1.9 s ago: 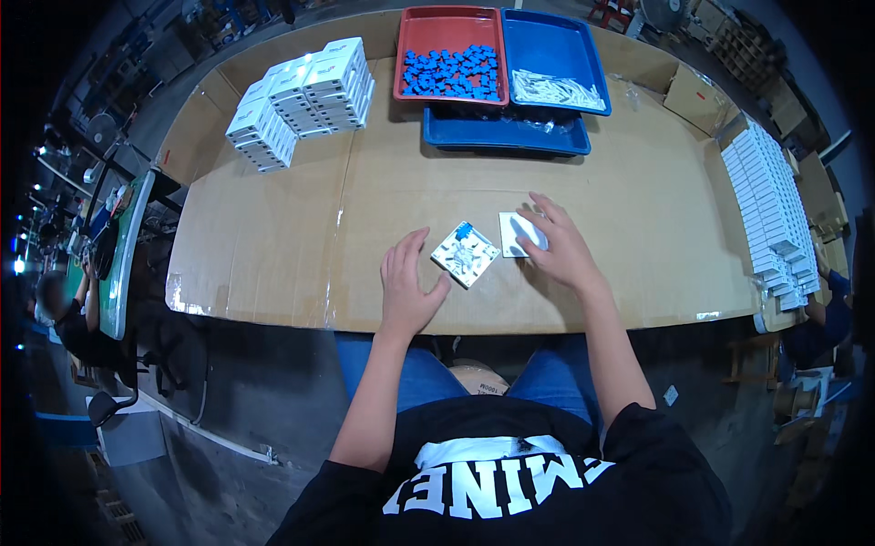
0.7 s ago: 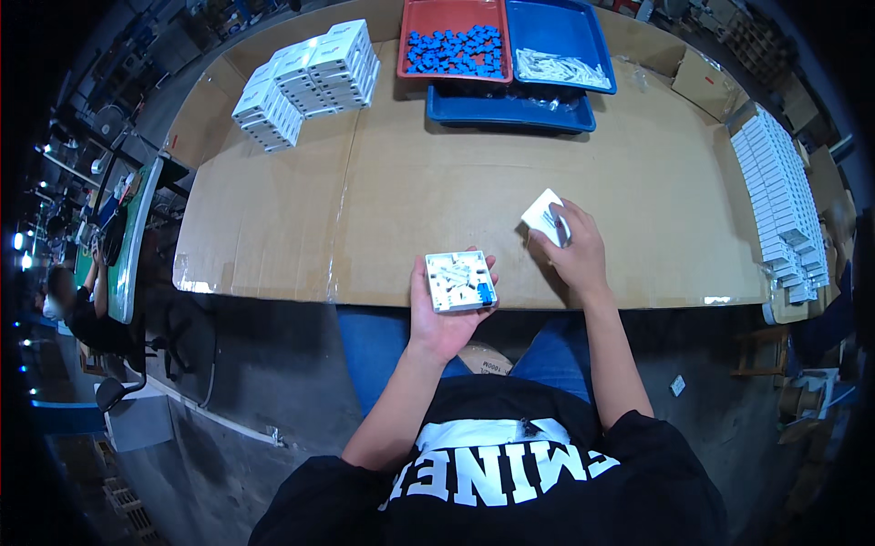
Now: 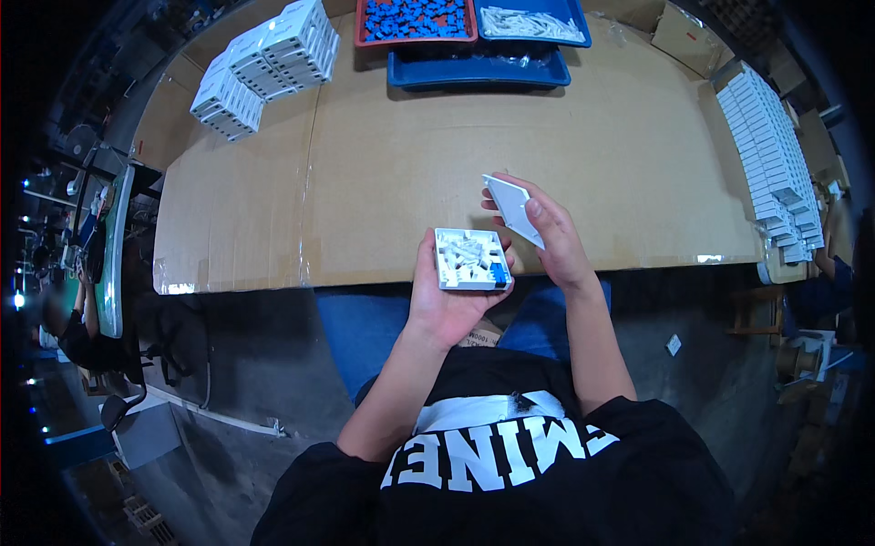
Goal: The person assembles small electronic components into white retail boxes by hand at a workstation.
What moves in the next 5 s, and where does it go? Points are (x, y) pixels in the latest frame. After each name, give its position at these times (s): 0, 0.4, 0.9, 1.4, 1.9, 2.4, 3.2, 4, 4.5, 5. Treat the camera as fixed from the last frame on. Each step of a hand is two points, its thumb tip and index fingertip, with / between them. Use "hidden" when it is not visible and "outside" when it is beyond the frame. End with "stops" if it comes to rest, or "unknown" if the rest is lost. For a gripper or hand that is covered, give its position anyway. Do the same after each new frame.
white plastic box base with components: (470, 259) (476, 267) (478, 270) (479, 271) (480, 269) (479, 270) (460, 284) (453, 296) (476, 292) (494, 279)
white box lid with logo: (513, 209) (474, 228) (468, 243) (468, 245) (466, 240) (465, 240) (476, 276) (477, 291) (484, 287) (496, 291)
left hand: (432, 231)/(493, 230) (437, 239)/(487, 231) (440, 242)/(488, 234) (441, 237)/(488, 233) (446, 231)/(490, 234) (449, 230)/(491, 235) (430, 240)/(476, 235) (399, 253)/(494, 247) (479, 261)/(500, 244) (499, 306)/(504, 261)
right hand: (538, 196)/(504, 175) (487, 241)/(467, 218) (480, 253)/(461, 235) (475, 255)/(459, 241) (476, 244)/(463, 240) (473, 247)/(460, 241) (477, 313)/(455, 256) (478, 343)/(451, 274) (499, 302)/(481, 246) (518, 296)/(512, 253)

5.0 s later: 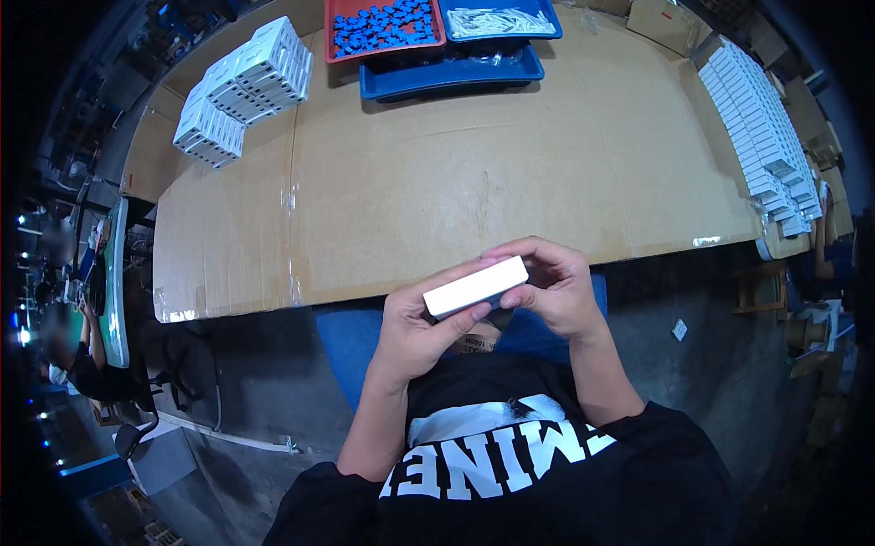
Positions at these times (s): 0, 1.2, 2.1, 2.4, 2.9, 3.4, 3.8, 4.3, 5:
white plastic box base with components: (474, 284) (476, 277) (479, 289) (469, 256) (459, 271) (454, 261) (455, 274) (451, 281) (434, 282)
white box lid with logo: (477, 296) (478, 293) (481, 301) (471, 270) (462, 285) (458, 276) (450, 283) (448, 289) (431, 289)
left hand: (483, 311)/(484, 265) (476, 306)/(475, 262) (479, 318)/(481, 270) (465, 287)/(451, 249) (466, 296)/(451, 264) (453, 290)/(442, 262) (427, 284)/(440, 257) (418, 290)/(426, 250) (399, 290)/(428, 261)
right hand: (500, 300)/(491, 256) (496, 303)/(490, 261) (498, 307)/(494, 272) (493, 272)/(495, 234) (483, 292)/(484, 264) (481, 297)/(480, 255) (452, 303)/(464, 255) (452, 321)/(459, 269) (450, 315)/(453, 277)

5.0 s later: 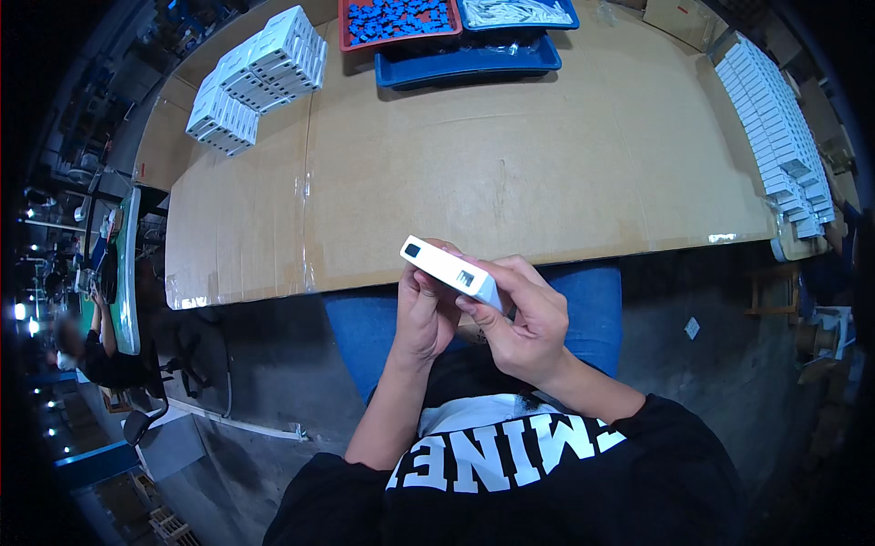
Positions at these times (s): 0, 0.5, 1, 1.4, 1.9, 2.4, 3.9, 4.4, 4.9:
white plastic box base with components: (450, 269) (470, 259) (456, 271) (447, 262) (487, 228) (545, 191) (706, 55) (694, 43) (687, 38)
white box lid with logo: (447, 276) (465, 249) (453, 260) (448, 251) (483, 222) (517, 195) hidden hidden hidden
left hand: (414, 276)/(445, 248) (434, 241)/(466, 236) (419, 245)/(459, 235) (400, 242)/(435, 219) (460, 252)/(439, 216) (517, 243)/(509, 206) (607, 204)/(598, 163) (605, 215)/(598, 172) (605, 214)/(598, 171)
right hand: (466, 303)/(470, 264) (516, 232)/(497, 213) (490, 254)/(481, 235) (484, 261)/(489, 232) (508, 242)/(505, 214) (521, 239)/(545, 176) (693, 54)/(714, 63) (681, 43)/(705, 51) (674, 44)/(696, 48)

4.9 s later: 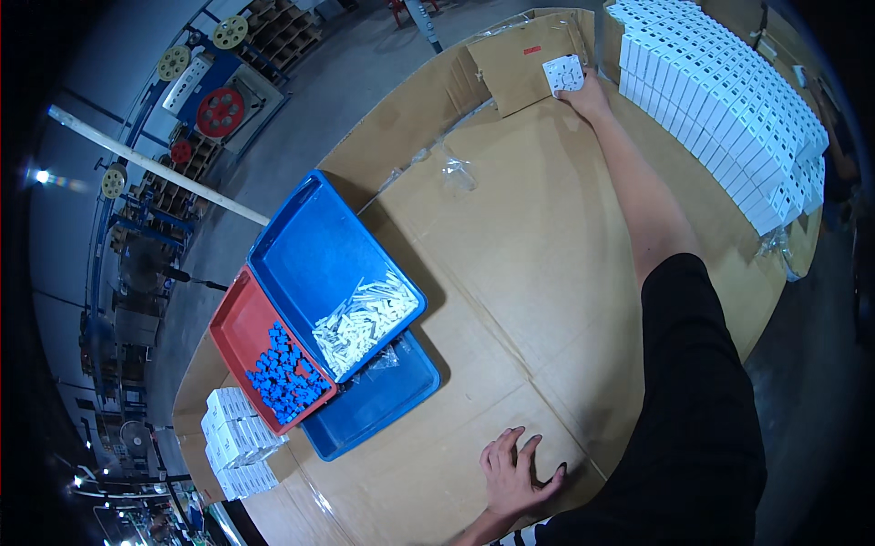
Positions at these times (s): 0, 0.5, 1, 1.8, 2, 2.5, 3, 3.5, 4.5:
white plastic box with lid: (217, 399) (217, 399) (217, 399) (217, 399) (217, 399) (218, 405) (173, 424) outside outside
left hand: (562, 468)/(539, 437) (568, 463)/(543, 434) (556, 452)/(540, 431) (325, 528)/(309, 526) (326, 527)/(308, 525) (329, 527)/(312, 524) (330, 525)/(312, 523) (325, 532)/(307, 530) outside/(480, 532)
right hand: (556, 93)/(581, 70) (585, 136)/(590, 115) (552, 462)/(547, 451) (312, 444)/(299, 418) (247, 397)/(249, 370) (217, 396)/(224, 368) (178, 414)/(167, 371) outside/(250, 538) outside

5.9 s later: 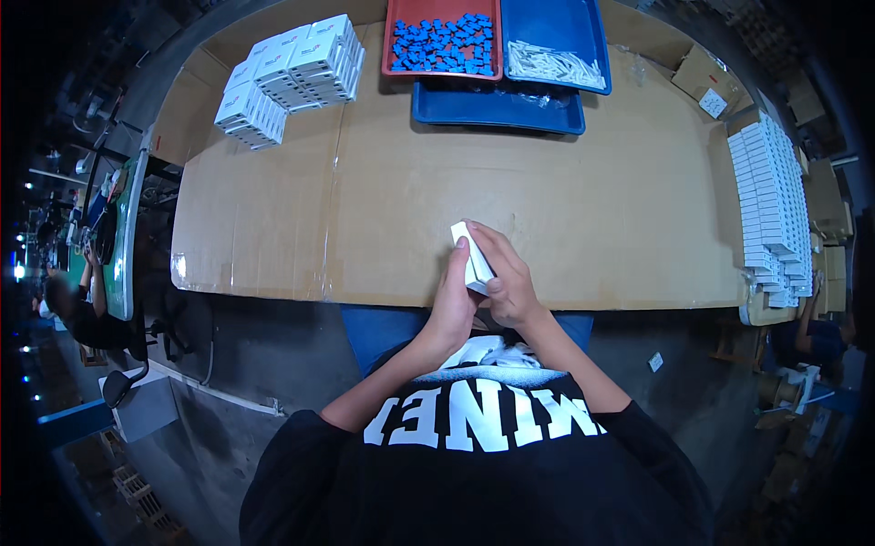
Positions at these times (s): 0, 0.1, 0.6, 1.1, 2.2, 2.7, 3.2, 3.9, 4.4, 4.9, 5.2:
white plastic box with lid: (472, 257) (472, 250) (469, 237) (471, 236) (466, 238) (465, 238) (466, 249) (482, 249) (486, 256) (493, 244) (492, 229)
left hand: (462, 241)/(486, 240) (466, 239)/(468, 223) (468, 235)/(456, 200) (473, 244)/(463, 204) (483, 259)/(454, 201) (462, 258)/(457, 210) (455, 266)/(456, 213) (451, 226)/(492, 221) (459, 226)/(503, 235) (460, 224)/(500, 230) (491, 238)/(467, 200)
right hand: (489, 279)/(476, 226) (491, 267)/(480, 224) (478, 267)/(477, 229) (484, 268)/(479, 231) (468, 252)/(467, 222) (472, 256)/(468, 223) (477, 259)/(468, 228) (475, 292)/(479, 225) (471, 299)/(485, 233) (486, 285)/(492, 220) (519, 227)/(497, 201)

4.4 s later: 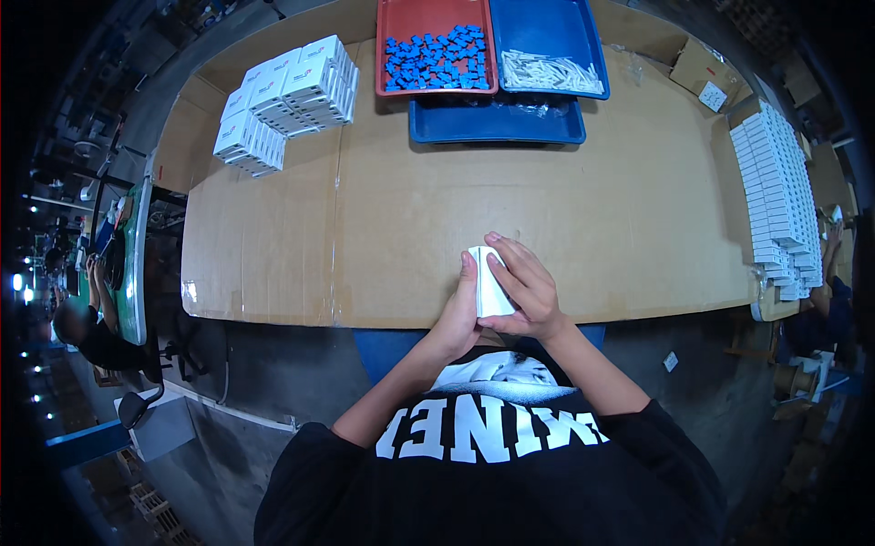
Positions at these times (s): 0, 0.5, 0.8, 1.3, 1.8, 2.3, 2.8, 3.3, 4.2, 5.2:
white plastic box with lid: (489, 281) (496, 268) (494, 253) (473, 251) (470, 251) (468, 253) (457, 249) (474, 257) (454, 263) (461, 265)
left hand: (461, 251)/(507, 255) (463, 248)/(505, 249) (494, 260)/(469, 222) (471, 245)/(471, 232) (472, 248)/(466, 234) (465, 252)/(476, 249) (452, 247)/(464, 243) (469, 265)/(446, 214) (442, 284)/(443, 224) (469, 293)/(439, 223)
right hand: (478, 323)/(487, 257) (491, 309)/(495, 243) (522, 248)/(499, 222) (493, 282)/(488, 245) (490, 279)/(485, 249) (484, 282)/(481, 252) (481, 277)/(475, 248) (484, 269)/(479, 247) (464, 300)/(466, 261) (464, 274)/(469, 242)

